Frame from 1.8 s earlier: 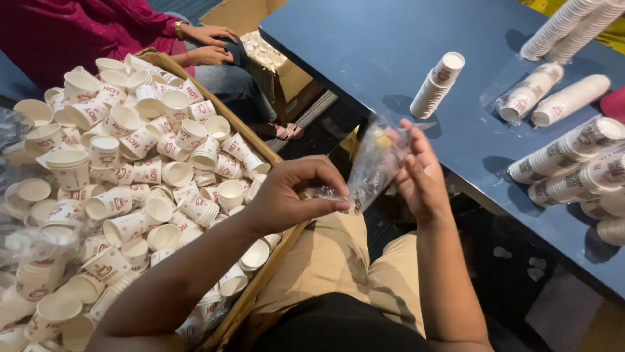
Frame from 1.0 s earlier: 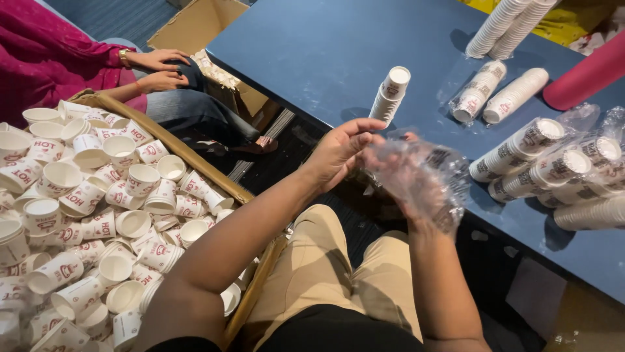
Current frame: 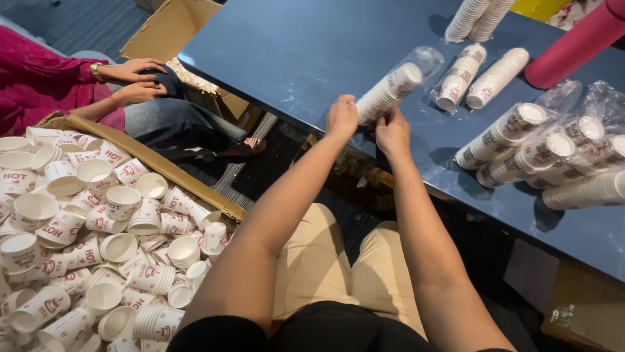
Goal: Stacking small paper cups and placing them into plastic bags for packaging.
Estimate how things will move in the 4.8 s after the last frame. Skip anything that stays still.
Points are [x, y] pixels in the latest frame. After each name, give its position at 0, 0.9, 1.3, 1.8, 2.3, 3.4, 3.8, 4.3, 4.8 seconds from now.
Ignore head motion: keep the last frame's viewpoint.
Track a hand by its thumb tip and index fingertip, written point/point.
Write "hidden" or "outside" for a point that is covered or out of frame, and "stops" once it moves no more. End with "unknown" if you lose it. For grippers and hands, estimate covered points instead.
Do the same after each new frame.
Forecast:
clear plastic bag: [395, 84] [329, 172] [341, 183] [330, 169] [398, 89] hidden hidden hidden hidden
stack of white paper cups: [388, 93] [333, 178] [348, 187] [335, 175] [400, 93] hidden hidden hidden hidden
left hand: [351, 106]/[351, 101] [355, 129]/[357, 116] [358, 167]/[352, 144] [316, 133]/[330, 138] [286, 149]/[297, 144] outside [107, 294]/[99, 286] [149, 265]/[141, 237] [158, 260]/[146, 238]
right hand: [380, 116]/[383, 111] [348, 136]/[344, 136] [369, 127]/[348, 118] [323, 178]/[332, 140] [365, 110]/[390, 98] [151, 269]/[131, 258] [156, 245]/[165, 228] [167, 229]/[171, 216] [184, 241]/[171, 224]

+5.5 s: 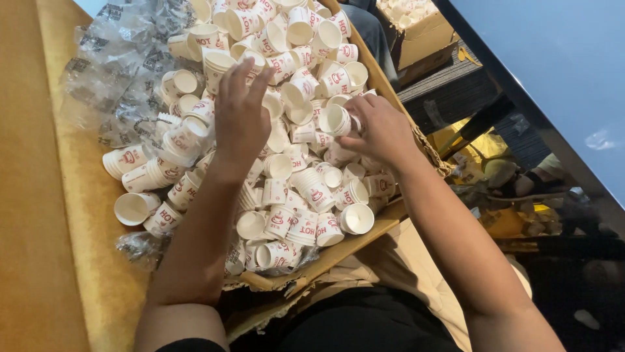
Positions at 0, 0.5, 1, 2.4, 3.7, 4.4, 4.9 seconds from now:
stack of white paper cups: [339, 120] [342, 130] [344, 123] [352, 128] [356, 124] [364, 108] [354, 120]
white paper cup with red print: hidden [320, 134] [324, 113] hidden hidden hidden hidden
white paper cup with red print: hidden [302, 85] [302, 85] [314, 92] hidden hidden hidden
left hand: [254, 100]/[269, 68] [336, 147]/[332, 136] [328, 131]/[314, 126] [316, 113]/[308, 93] [314, 115]/[292, 116] [322, 125]/[311, 116] [304, 108]/[280, 113]
right hand: [340, 141]/[349, 109] [339, 152]/[347, 119] [339, 145]/[340, 106] [341, 146]/[345, 103] [349, 148]/[348, 89] [347, 122]/[364, 69] [344, 138]/[349, 85]

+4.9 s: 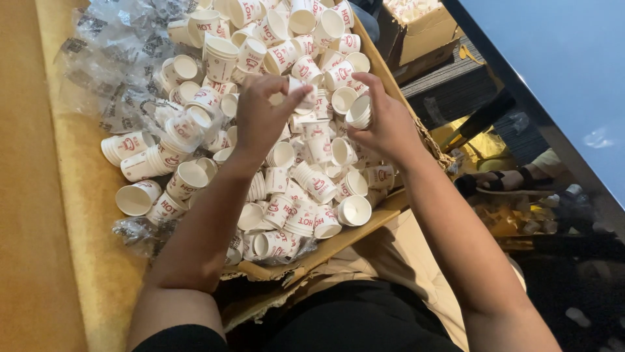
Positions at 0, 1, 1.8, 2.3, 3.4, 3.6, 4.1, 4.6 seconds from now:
stack of white paper cups: [360, 111] [360, 116] [375, 98] [352, 124] [358, 116] [342, 132] [360, 104] [366, 102]
left hand: [309, 98]/[285, 103] [335, 134]/[326, 124] [349, 166]/[345, 148] [329, 112]/[326, 108] [325, 105]/[309, 107] [338, 117]/[332, 115] [325, 109]/[327, 92] [332, 147]/[327, 148]
right hand: [348, 130]/[356, 76] [353, 141]/[355, 79] [362, 113]/[378, 60] [348, 147]/[352, 73] [353, 142]/[355, 84] [340, 156]/[331, 92] [347, 123]/[362, 63] [355, 122]/[371, 74]

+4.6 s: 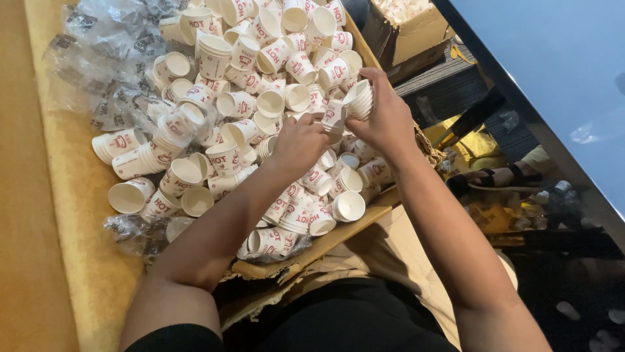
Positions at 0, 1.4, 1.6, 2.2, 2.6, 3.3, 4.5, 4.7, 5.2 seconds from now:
stack of white paper cups: [359, 100] [349, 112] [338, 113] [361, 95] [363, 92] [346, 114] [346, 111] [341, 119] [351, 108]
left hand: [327, 146]/[321, 147] [301, 99]/[291, 83] [324, 114]/[322, 103] [321, 115]/[326, 86] [326, 127]/[325, 120] [335, 118]/[335, 114] [308, 94]/[305, 107] [337, 122]/[334, 117] [322, 137]/[318, 116]
right hand: [349, 120]/[365, 72] [347, 137]/[347, 84] [337, 142]/[335, 85] [342, 111]/[362, 71] [345, 107]/[369, 66] [337, 130]/[340, 73] [343, 135]/[346, 83] [338, 143]/[333, 89] [346, 132]/[349, 86]

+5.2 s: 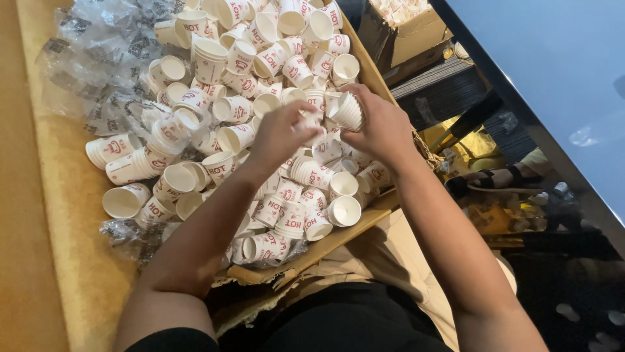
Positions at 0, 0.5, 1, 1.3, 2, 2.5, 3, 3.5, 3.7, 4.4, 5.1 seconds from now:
stack of white paper cups: [348, 111] [341, 114] [334, 118] [339, 113] [346, 108] [336, 124] [333, 128] [339, 115] [339, 116] [347, 102] [330, 122]
left hand: [319, 140]/[316, 120] [325, 116]/[325, 107] [304, 101]/[298, 110] [313, 107]/[320, 106] [309, 128]/[279, 122] [331, 125]/[322, 132] [325, 119]/[324, 120] [288, 121]/[286, 115] [300, 122]/[280, 115] [311, 114]/[301, 103] [322, 116]/[317, 117]
right hand: [343, 135]/[345, 89] [339, 138]/[340, 92] [334, 145]/[329, 95] [336, 138]/[333, 90] [343, 131]/[344, 82] [336, 149]/[328, 103] [327, 153]/[318, 98] [331, 139]/[331, 88] [333, 141]/[331, 89] [339, 127]/[345, 71] [329, 148]/[322, 94]

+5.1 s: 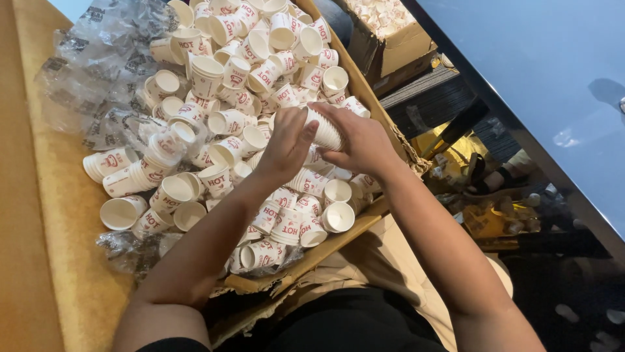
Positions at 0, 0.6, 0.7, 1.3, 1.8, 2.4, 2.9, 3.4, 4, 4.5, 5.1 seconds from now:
stack of white paper cups: [323, 130] [334, 114] [332, 115] [330, 117] [333, 116] [336, 115] [328, 123] [329, 120] [326, 124] [348, 125] [346, 163]
white paper cup with red print: hidden hidden hidden [293, 141] [295, 137] [288, 122] [299, 108] hidden hidden hidden hidden
left hand: [315, 124]/[311, 126] [296, 120]/[286, 119] [293, 115]/[275, 116] [287, 99]/[292, 107] [298, 152]/[297, 142] [309, 145]/[285, 126] [289, 104]/[294, 109] [262, 95]/[280, 100] [302, 122]/[301, 110] [360, 190]/[331, 113] [346, 188]/[350, 127]
right hand: [323, 156]/[315, 103] [331, 141]/[335, 88] [331, 143]/[331, 90] [328, 143]/[330, 90] [331, 143]/[334, 89] [332, 141]/[336, 87] [328, 150]/[322, 97] [332, 147]/[327, 93] [329, 156]/[321, 98] [339, 141]/[350, 94] [339, 199]/[361, 142]

